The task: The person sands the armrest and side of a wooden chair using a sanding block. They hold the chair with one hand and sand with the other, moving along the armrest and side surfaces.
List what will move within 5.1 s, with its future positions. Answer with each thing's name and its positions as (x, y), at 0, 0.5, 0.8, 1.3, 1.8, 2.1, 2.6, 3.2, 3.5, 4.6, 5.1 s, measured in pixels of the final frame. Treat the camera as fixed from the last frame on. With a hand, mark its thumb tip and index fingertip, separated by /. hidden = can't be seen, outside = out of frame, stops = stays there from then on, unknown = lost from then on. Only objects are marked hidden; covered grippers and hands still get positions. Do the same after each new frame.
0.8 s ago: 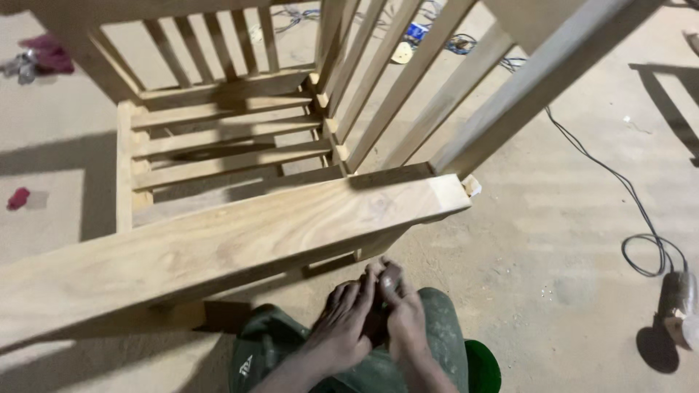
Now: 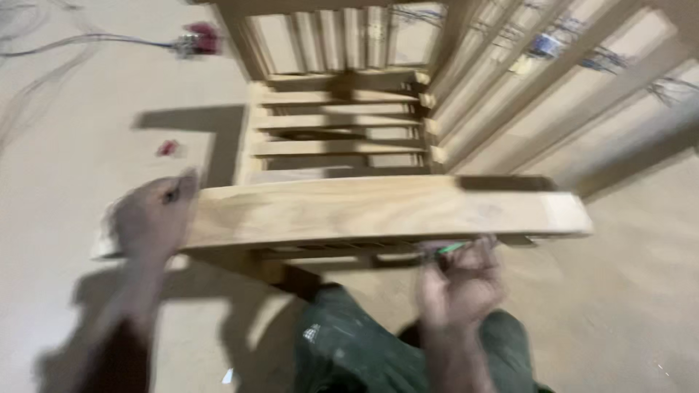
dark sanding block: (453, 252) (227, 267) (237, 256) (225, 263) (204, 267) (211, 267) hidden hidden hidden (263, 54) (212, 16)
left hand: (198, 178)/(182, 189) (194, 163)/(194, 193) (191, 166)/(188, 201) (174, 173)/(162, 202) (169, 172)/(161, 193) (169, 174)/(159, 205) (202, 241)/(185, 198) (207, 204)/(221, 173) (198, 88)/(191, 38) (197, 14)/outside outside
right hand: (465, 236)/(447, 223) (226, 261)/(220, 259) (229, 262)/(231, 263) (216, 269)/(211, 277) (202, 274)/(190, 263) (208, 272)/(200, 268) (406, 266)/(403, 262) (440, 167)/(443, 160) outside (261, 72)/(236, 55) (225, 50)/(191, 26)

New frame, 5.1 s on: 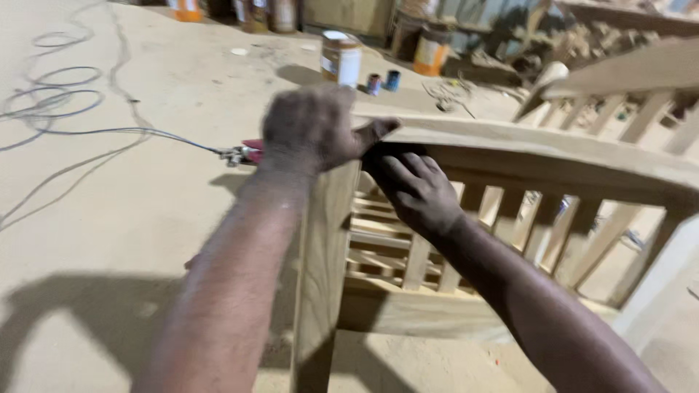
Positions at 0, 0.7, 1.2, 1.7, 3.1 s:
dark sanding block: (393, 156) (412, 156) (390, 156) (528, 174) (623, 200)
left hand: (394, 132)/(335, 120) (390, 122)/(334, 120) (380, 115)/(327, 121) (363, 106)/(311, 110) (321, 107)/(285, 116)
right hand: (391, 183)/(372, 161) (396, 195)/(394, 161) (395, 205)/(389, 183) (474, 213)/(501, 198) (525, 216)/(533, 198)

